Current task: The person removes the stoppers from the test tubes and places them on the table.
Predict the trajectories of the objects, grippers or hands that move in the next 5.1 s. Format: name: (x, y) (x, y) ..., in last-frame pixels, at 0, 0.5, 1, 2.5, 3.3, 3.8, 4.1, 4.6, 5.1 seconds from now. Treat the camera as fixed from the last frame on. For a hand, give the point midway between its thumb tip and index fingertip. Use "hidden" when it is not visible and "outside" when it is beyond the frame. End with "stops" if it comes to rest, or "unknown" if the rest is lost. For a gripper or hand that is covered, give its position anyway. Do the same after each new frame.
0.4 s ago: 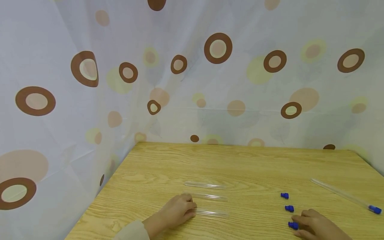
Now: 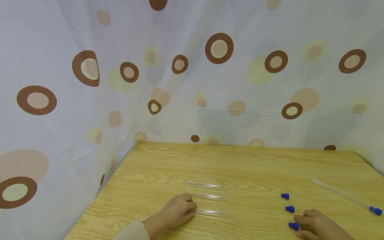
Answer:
left hand: (200, 209) (203, 207) (213, 202) (235, 197) (246, 192) (256, 192) (260, 191) (264, 190) (268, 187)
right hand: (295, 222) (300, 219) (305, 217) (317, 210) (325, 207) (328, 206) (331, 205) (338, 203) (340, 201)

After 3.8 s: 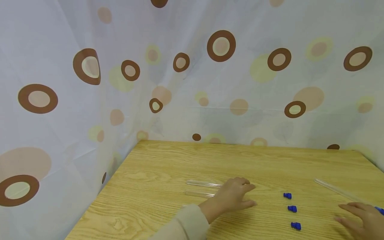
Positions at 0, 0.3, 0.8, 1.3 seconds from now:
left hand: (258, 192) (262, 190) (266, 190) (270, 186)
right hand: (331, 206) (335, 205) (341, 204) (344, 201)

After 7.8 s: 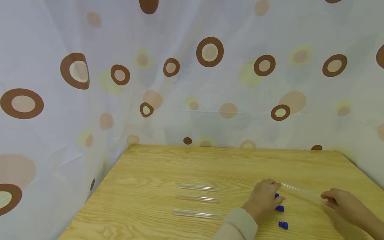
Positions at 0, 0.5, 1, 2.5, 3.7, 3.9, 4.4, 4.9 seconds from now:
clear glass test tube: (307, 193) (300, 192) (295, 194) (289, 196) (280, 192) (276, 191) (273, 190) (270, 188)
blue stopper: hidden hidden hidden hidden (304, 196) (300, 195) (297, 194) (293, 191)
left hand: (284, 189) (280, 187) (279, 188) (273, 190) (265, 186) (261, 185) (259, 185) (256, 183)
right hand: (322, 197) (313, 196) (309, 197) (297, 197) (296, 195) (297, 195) (293, 194) (289, 191)

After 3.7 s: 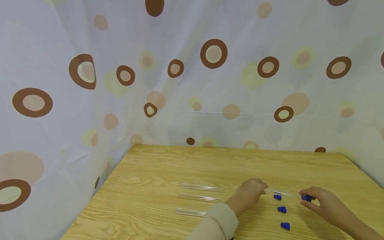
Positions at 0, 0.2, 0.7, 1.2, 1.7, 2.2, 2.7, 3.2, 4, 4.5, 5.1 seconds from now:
clear glass test tube: (283, 193) (279, 192) (276, 191) (272, 189) (267, 189) (262, 188) (256, 188) (251, 189) (241, 190) (236, 190) (232, 190)
blue stopper: (307, 198) (303, 197) (300, 195) (296, 193) (291, 193) (285, 191) (278, 192) (273, 192) (262, 193) (258, 193) (253, 191)
left hand: (267, 187) (264, 186) (261, 186) (259, 184) (254, 184) (249, 184) (243, 183) (238, 184) (230, 186) (225, 187) (221, 187)
right hand: (299, 197) (300, 197) (296, 196) (292, 192) (286, 191) (280, 190) (274, 192) (270, 191) (261, 192) (257, 192) (253, 191)

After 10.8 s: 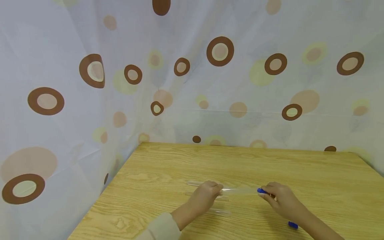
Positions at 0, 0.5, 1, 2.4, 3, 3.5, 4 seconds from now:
clear glass test tube: (239, 191) (238, 190) (237, 190) (228, 183) (221, 180) (218, 179) (218, 178)
blue stopper: (262, 191) (261, 192) (261, 193) (265, 186) (269, 185) (274, 183) (279, 184)
left hand: (226, 189) (225, 187) (224, 187) (215, 178) (211, 176) stops
right hand: (260, 190) (260, 192) (260, 193) (264, 186) (268, 184) (272, 184) (278, 184)

